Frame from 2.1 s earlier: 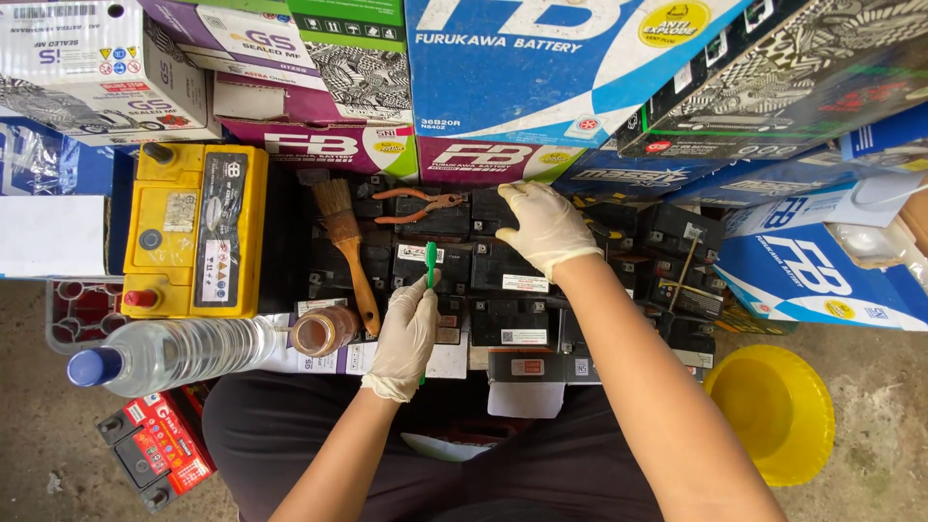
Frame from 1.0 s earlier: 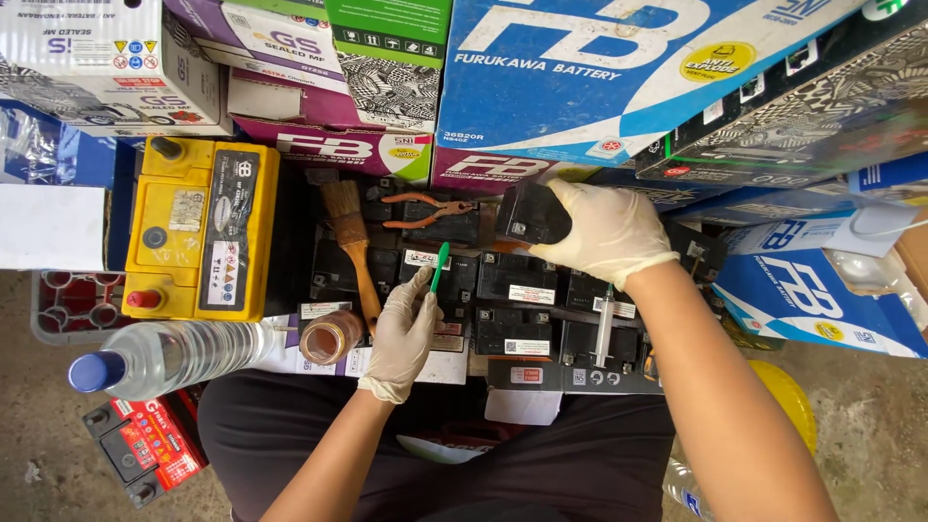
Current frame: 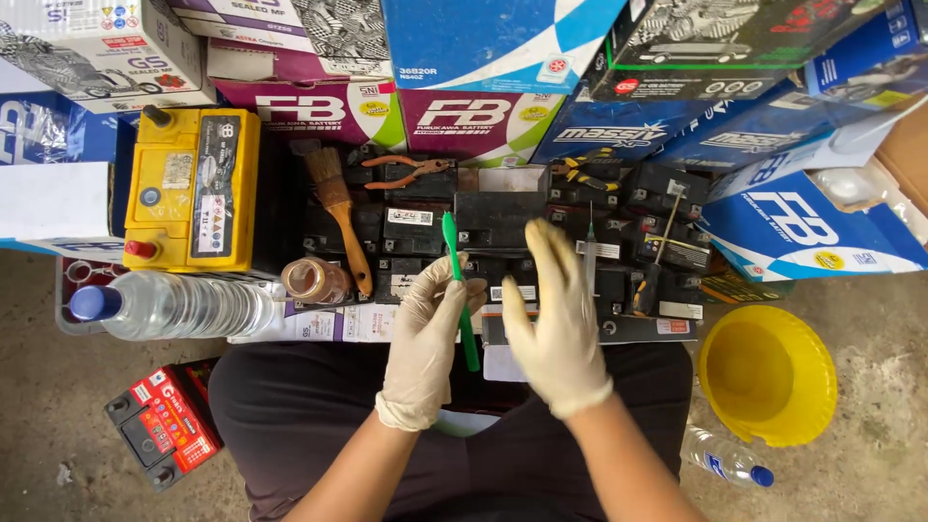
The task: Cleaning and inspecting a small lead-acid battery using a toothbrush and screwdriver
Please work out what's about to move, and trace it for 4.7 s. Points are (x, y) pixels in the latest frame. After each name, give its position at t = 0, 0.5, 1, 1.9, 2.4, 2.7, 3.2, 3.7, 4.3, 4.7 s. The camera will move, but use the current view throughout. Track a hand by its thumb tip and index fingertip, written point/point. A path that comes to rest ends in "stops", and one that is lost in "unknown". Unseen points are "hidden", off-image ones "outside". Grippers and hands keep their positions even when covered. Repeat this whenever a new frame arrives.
green toothbrush: (460, 287) (527, 265) (484, 254) (553, 246) (506, 258) (511, 254) (538, 265) (528, 281) (533, 272) (517, 290)
left hand: (463, 282)/(467, 257) (484, 290)/(466, 252) (480, 253)/(443, 178) (497, 248)/(463, 180) (500, 254)/(457, 200) (503, 252)/(457, 201) (507, 252)/(457, 200) (510, 252)/(459, 199) (510, 253)/(458, 201) (507, 257)/(461, 206)
right hand: (508, 281)/(526, 225) (536, 292)/(532, 253) (492, 285)/(489, 245) (561, 273)/(558, 235) (519, 288)/(511, 251) (520, 280)/(513, 241) (558, 296)/(550, 260) (537, 312)/(534, 278) (547, 304)/(540, 266) (528, 325)/(524, 289)

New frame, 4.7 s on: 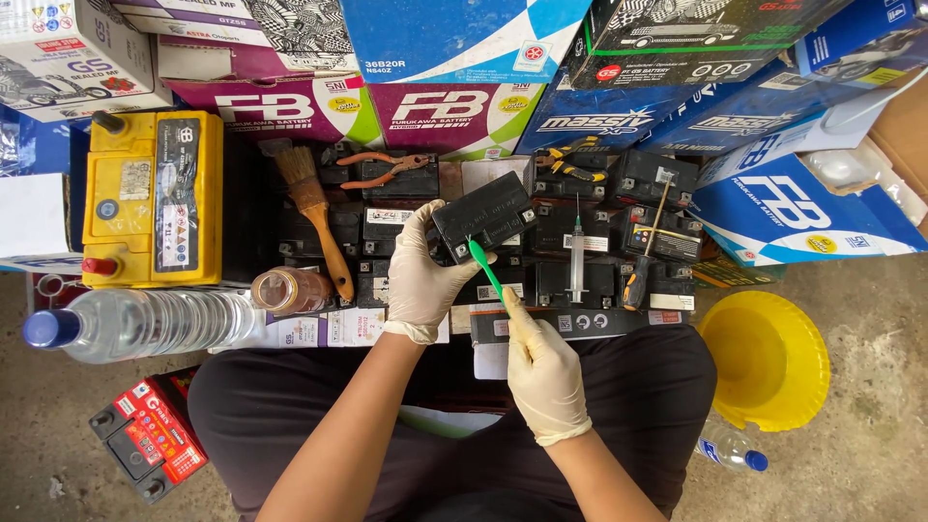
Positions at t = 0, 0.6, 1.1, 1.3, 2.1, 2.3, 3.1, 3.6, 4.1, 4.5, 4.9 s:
green toothbrush: (502, 293) (476, 275) (543, 248) (524, 271) (537, 238) (538, 262) (507, 276) (503, 294) (487, 292) (488, 285) (536, 285)
right hand: (515, 328)/(509, 291) (492, 301)/(481, 268) (554, 275)/(548, 238) (539, 299)/(530, 263) (551, 265)/(545, 231) (554, 292)/(545, 257) (524, 307)/(514, 271) (511, 322)/(511, 288) (506, 319)/(488, 292) (515, 303)/(499, 290) (559, 303)/(547, 295)

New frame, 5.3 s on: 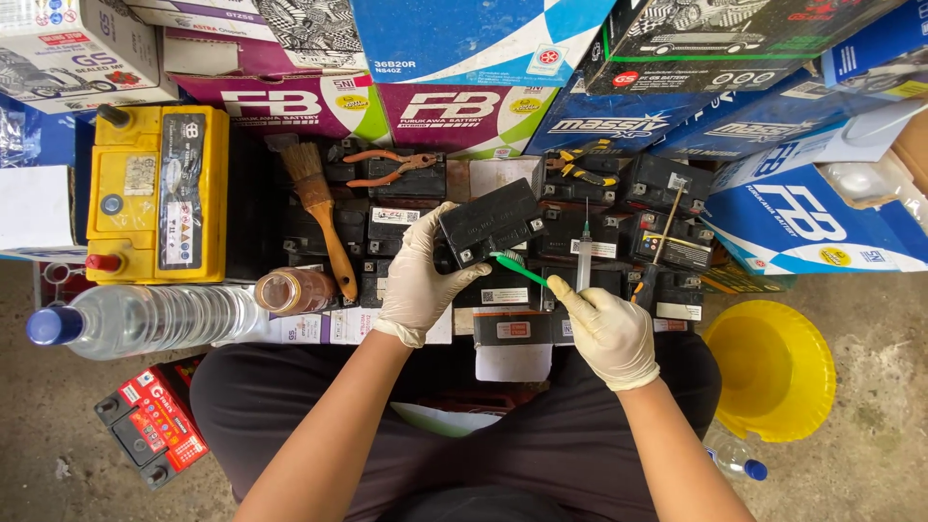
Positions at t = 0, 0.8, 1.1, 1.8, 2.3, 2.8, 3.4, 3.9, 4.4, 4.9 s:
green toothbrush: (550, 284) (556, 257) (549, 256) (577, 237) (556, 278) (537, 284) (534, 296) (483, 267) (500, 247) (537, 260)
right hand: (574, 299)/(559, 289) (583, 258)/(559, 242) (569, 254)/(555, 246) (593, 235)/(587, 230) (560, 303)/(560, 264) (533, 305)/(545, 274) (531, 321)/(539, 289) (492, 296)/(483, 260) (511, 273)/(504, 231) (547, 289)/(538, 247)

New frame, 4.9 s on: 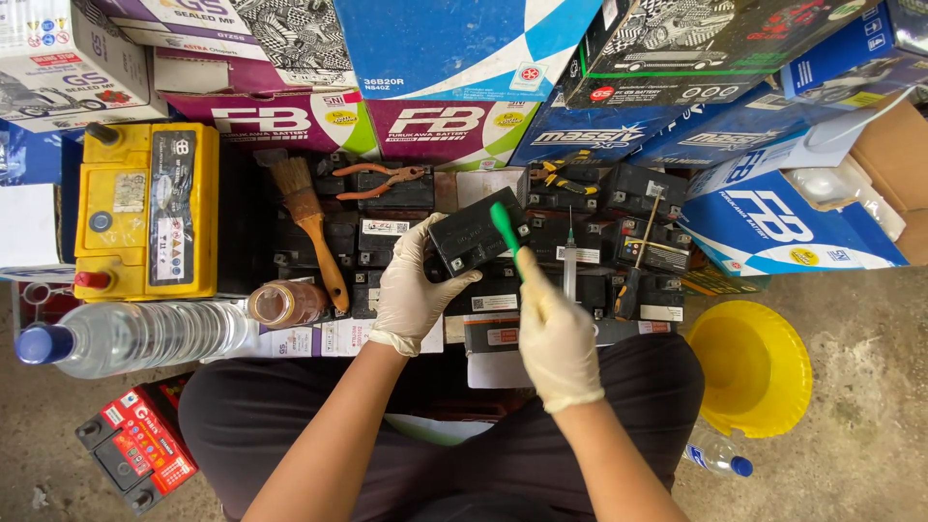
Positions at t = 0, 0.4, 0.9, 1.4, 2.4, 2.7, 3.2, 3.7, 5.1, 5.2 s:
green toothbrush: (523, 265) (500, 281) (541, 276) (507, 299) (480, 298) (450, 268) (522, 249) (534, 252) (385, 266) (390, 265)
left hand: (481, 274)/(438, 213) (480, 274)/(437, 213) (479, 275)/(438, 214) (475, 275)/(439, 219) (475, 276)/(437, 217) (468, 275)/(437, 213) (477, 274)/(435, 212) (478, 274)/(436, 213) (393, 274)/(367, 240) (394, 273)/(367, 235)
right hand: (534, 293)/(524, 253) (516, 312)/(507, 268) (557, 305)/(550, 266) (529, 332)/(514, 298) (499, 333)/(491, 297) (469, 294)/(453, 257) (536, 275)/(529, 236) (541, 274)/(537, 235) (600, 327)/(609, 293) (631, 309)/(648, 278)

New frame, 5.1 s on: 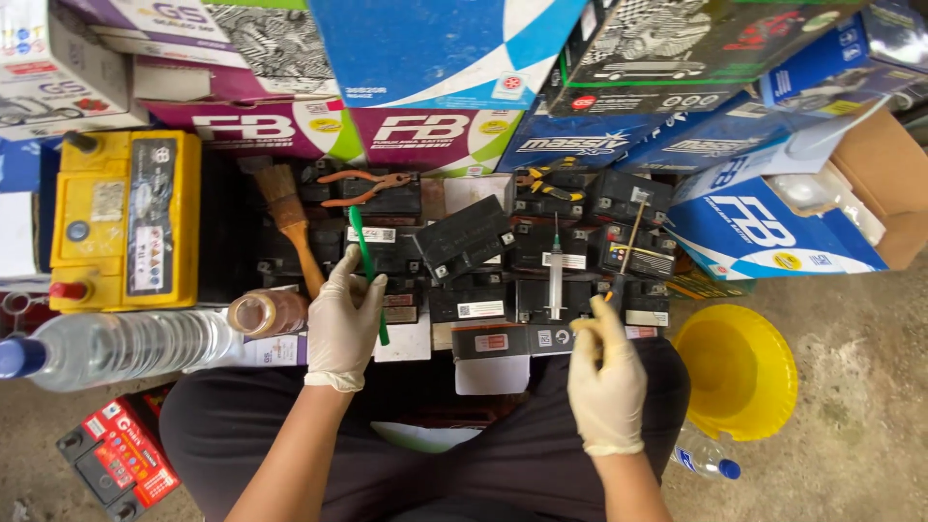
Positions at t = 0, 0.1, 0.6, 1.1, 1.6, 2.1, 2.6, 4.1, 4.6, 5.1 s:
green toothbrush: (370, 274) (375, 273) (381, 257) (372, 247) stops
black and orange screwdriver: (624, 265) (624, 265) (627, 267) (627, 311) (562, 306) (567, 302) (567, 295) (543, 300) (538, 291) (529, 294)
left hand: (380, 281)/(354, 247) (381, 280)/(353, 242) (385, 277)/(369, 241) (484, 260)/(447, 201) (501, 257)/(470, 192) (504, 255)/(474, 191) (497, 259)/(475, 194) (499, 262)/(473, 191) (493, 266)/(474, 193) (490, 266)/(471, 192)
right hand: (586, 333)/(595, 299) (617, 314)/(634, 284) (614, 294)/(637, 277) (628, 357)/(625, 325) (574, 337)/(570, 304) (586, 307)/(565, 312) (572, 323)/(574, 297) (555, 333)/(546, 297) (554, 322)/(540, 290) (544, 324)/(534, 290)

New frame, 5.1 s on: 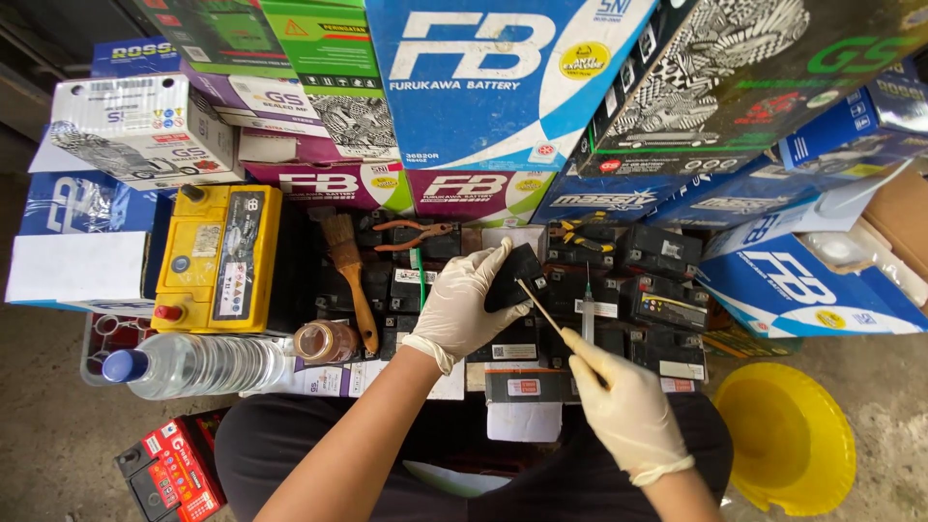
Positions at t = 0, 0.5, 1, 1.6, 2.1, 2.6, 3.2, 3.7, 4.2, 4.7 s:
black and orange screwdriver: (561, 335) (558, 337) (557, 338) (554, 336) (553, 343) (557, 327) (543, 341) (543, 342) (541, 344) (531, 344)
left hand: (525, 309)/(509, 241) (522, 310)/(508, 241) (523, 310)/(508, 240) (521, 310)/(507, 240) (509, 312)/(487, 240) (511, 315)/(492, 248) (511, 316)/(491, 248) (509, 317)/(489, 248) (508, 316)/(477, 239) (506, 316)/(480, 252)
right hand: (575, 365)/(566, 332) (572, 369)/(562, 332) (567, 368)/(561, 336) (564, 367)/(557, 334) (570, 377)/(559, 342) (579, 352)/(559, 324) (556, 375)/(547, 339) (554, 369)/(544, 340) (557, 376)/(545, 343) (539, 372)/(533, 342)

